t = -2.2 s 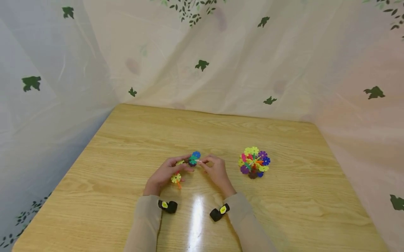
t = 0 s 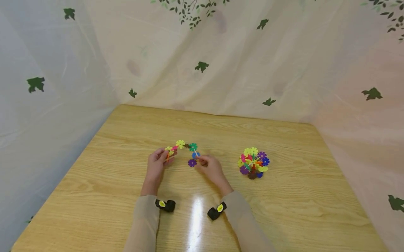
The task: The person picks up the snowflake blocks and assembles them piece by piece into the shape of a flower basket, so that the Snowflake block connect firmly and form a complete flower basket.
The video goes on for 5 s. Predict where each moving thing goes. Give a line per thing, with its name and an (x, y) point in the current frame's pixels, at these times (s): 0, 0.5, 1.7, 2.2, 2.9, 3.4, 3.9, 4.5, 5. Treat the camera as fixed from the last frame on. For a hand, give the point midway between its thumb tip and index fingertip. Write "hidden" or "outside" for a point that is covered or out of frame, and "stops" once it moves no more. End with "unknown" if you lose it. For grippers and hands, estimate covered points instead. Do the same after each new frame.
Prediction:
curved chain of snowflake blocks: (181, 145) (176, 144) (180, 146) (179, 146) (178, 149) (175, 157) (175, 168) (175, 168) (174, 172)
left hand: (171, 150) (166, 150) (169, 151) (169, 151) (175, 152) (179, 159) (182, 162) (183, 161) (184, 164)

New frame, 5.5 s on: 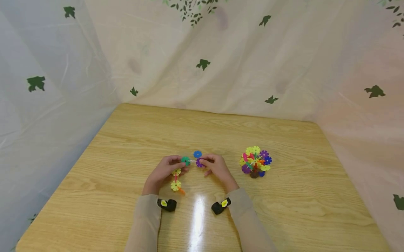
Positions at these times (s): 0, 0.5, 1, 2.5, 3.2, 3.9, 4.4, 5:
curved chain of snowflake blocks: (177, 172) (178, 173) (179, 173) (174, 169) (174, 164) (178, 162) (176, 157) (176, 152)
purple snowflake block: (200, 163) (201, 164) (201, 163) (194, 159) (187, 148) (192, 151) (195, 151) (195, 148)
blue snowflake block: (198, 154) (198, 154) (198, 154) (206, 160) (192, 180) (192, 179) (192, 178) (193, 174)
left hand: (187, 163) (189, 164) (188, 164) (183, 161) (179, 154) (183, 159) (182, 155) (178, 155)
right hand: (200, 160) (200, 162) (201, 158) (207, 159) (194, 178) (194, 177) (195, 176) (195, 172)

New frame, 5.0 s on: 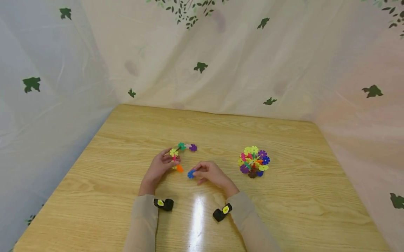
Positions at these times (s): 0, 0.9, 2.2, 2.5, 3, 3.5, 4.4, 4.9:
purple snowflake block: (193, 148) (193, 139) (196, 135) stops
blue snowflake block: (191, 174) (193, 169) (195, 167) stops
left hand: (176, 155) (179, 151) (180, 154) (180, 154) (180, 154) (182, 154) (184, 156) (186, 159)

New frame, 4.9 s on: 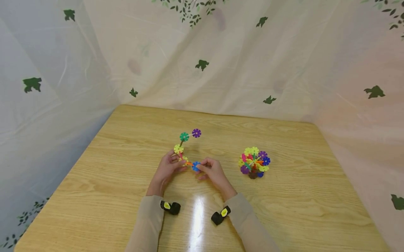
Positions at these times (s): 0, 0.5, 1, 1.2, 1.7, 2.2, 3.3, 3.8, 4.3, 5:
curved chain of snowflake blocks: (179, 149) (180, 150) (180, 148) (180, 147) (186, 141) (187, 141) (185, 144) (191, 137) (206, 130) (250, 133)
purple snowflake block: (196, 133) (199, 135) (200, 134) (200, 134) (208, 133) (209, 135) (206, 155) (209, 153) (224, 147) (265, 152)
blue snowflake block: (196, 167) (197, 168) (197, 167) (196, 166) (196, 163) (195, 163) (177, 167) (178, 156) (193, 148) (234, 151)
left hand: (185, 157) (186, 158) (186, 156) (186, 155) (189, 158) (188, 156) (176, 155) (178, 155) (196, 150) (234, 152)
right hand: (198, 166) (199, 167) (199, 167) (198, 166) (199, 164) (198, 165) (209, 153) (211, 152) (228, 146) (267, 152)

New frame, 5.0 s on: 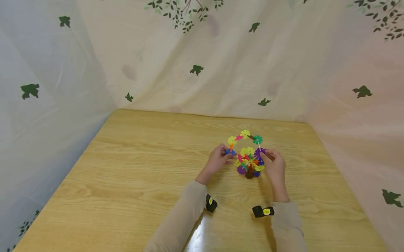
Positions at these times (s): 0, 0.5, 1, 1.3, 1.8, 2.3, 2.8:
curved chain of snowflake blocks: (245, 134) (226, 134) (200, 140) (201, 141) (201, 147) (203, 148) (203, 151)
purple snowflake block: (260, 152) (240, 152) (216, 155) (217, 155) (219, 158) (219, 161) (219, 163)
blue snowflake block: (230, 152) (210, 151) (185, 153) (185, 154) (186, 158) (187, 160) (186, 161)
multicolored snowflake block basket: (249, 163) (228, 162) (202, 164) (201, 165) (203, 168) stops
left hand: (231, 153) (211, 152) (186, 154) (186, 156) (188, 159) (188, 161) (188, 163)
right hand: (262, 152) (243, 152) (219, 154) (219, 156) (221, 158) (222, 162) (221, 164)

